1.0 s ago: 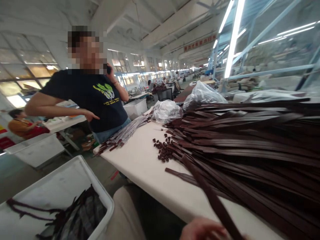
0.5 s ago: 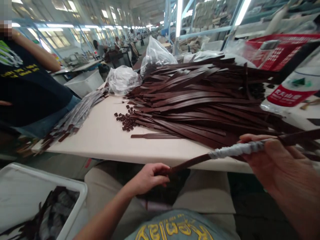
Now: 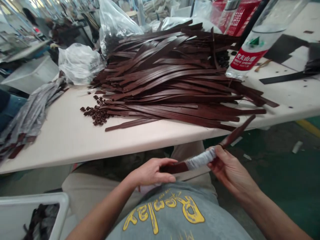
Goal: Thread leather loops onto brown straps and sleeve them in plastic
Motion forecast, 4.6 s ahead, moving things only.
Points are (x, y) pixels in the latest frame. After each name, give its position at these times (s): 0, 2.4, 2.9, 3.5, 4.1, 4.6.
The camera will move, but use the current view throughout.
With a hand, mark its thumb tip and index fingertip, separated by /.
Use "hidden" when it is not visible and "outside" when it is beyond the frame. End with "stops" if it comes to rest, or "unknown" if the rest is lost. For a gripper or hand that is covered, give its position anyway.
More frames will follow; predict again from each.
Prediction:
brown leather strap: (198, 161) (73, 199) hidden hidden hidden hidden
clear plastic sleeve: (201, 159) (76, 199) hidden hidden hidden hidden
left hand: (176, 183)/(179, 164) (32, 211)/(72, 181) unknown

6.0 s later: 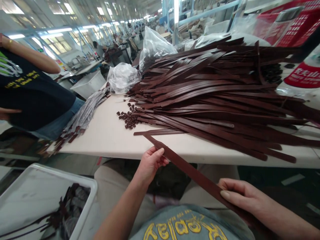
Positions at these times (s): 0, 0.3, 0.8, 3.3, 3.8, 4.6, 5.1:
brown leather strap: (202, 181) (201, 186) (203, 181) (173, 177) (177, 171) (189, 157) (193, 177)
small brown leather loop: hidden hidden hidden hidden hidden (149, 148) (159, 159)
left hand: (166, 148)/(166, 150) (162, 154)/(161, 157) (159, 156)/(161, 158) (172, 180)/(172, 175) (130, 129)/(132, 128) (150, 148)/(151, 144) (159, 156)/(163, 158)

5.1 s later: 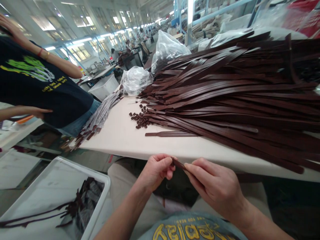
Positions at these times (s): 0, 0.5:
brown leather strap: (210, 183) (227, 196)
small brown leather loop: (173, 161) (181, 174)
left hand: (173, 158)/(176, 161) (188, 182)/(188, 170)
right hand: (189, 170)/(183, 169) (192, 176)/(190, 182)

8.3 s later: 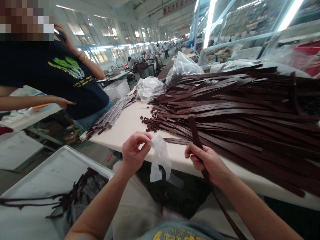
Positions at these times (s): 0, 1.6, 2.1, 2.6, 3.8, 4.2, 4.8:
brown leather strap: (213, 187) (206, 214) (202, 205) (199, 198) (175, 179) (174, 170) (178, 193)
clear plastic sleeve: (161, 159) (163, 184) (163, 172) (170, 156) (159, 177) (150, 163) (155, 173)
clear plastic sleeve: hidden hidden (130, 195) (183, 234) (190, 228) stops
left hand: (152, 142)/(150, 143) (137, 159)/(139, 157) (118, 188)/(121, 182) (165, 204)/(168, 203) (184, 220)/(188, 222) (142, 163)/(145, 168) (162, 175)/(162, 179)
right hand: (184, 144)/(183, 152) (175, 200)/(184, 204) unknown

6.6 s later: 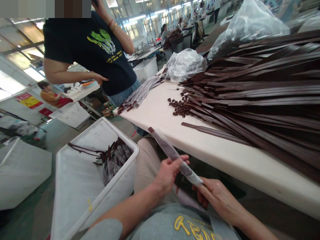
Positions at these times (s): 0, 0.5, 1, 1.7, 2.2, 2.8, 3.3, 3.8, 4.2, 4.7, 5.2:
brown leather strap: (200, 185) (203, 181) (227, 182) (258, 207) (287, 238) (258, 216) (270, 216) (245, 191) (253, 182) (263, 171) (298, 197)
clear plastic sleeve: (178, 160) (194, 173) (211, 172) (242, 196) outside outside outside hidden hidden hidden outside
small brown leather loop: hidden hidden hidden hidden hidden hidden hidden hidden hidden (196, 118) (219, 143)
left hand: (182, 159)/(185, 157) (186, 159)/(188, 156) (180, 143)/(178, 141) (182, 145)/(178, 142) (209, 166)/(205, 162) (202, 164)/(197, 169) (208, 168)/(208, 174) (189, 134)/(188, 138) (176, 114)/(178, 113) (198, 117)/(193, 115) (223, 145)/(217, 138)
right hand: (194, 182)/(197, 196) (197, 179)/(197, 190) (219, 180)/(207, 179) (261, 211)/(266, 226) (218, 183)/(214, 177) (234, 190)/(231, 200) (215, 175)/(211, 171) (229, 178)/(224, 178) unknown

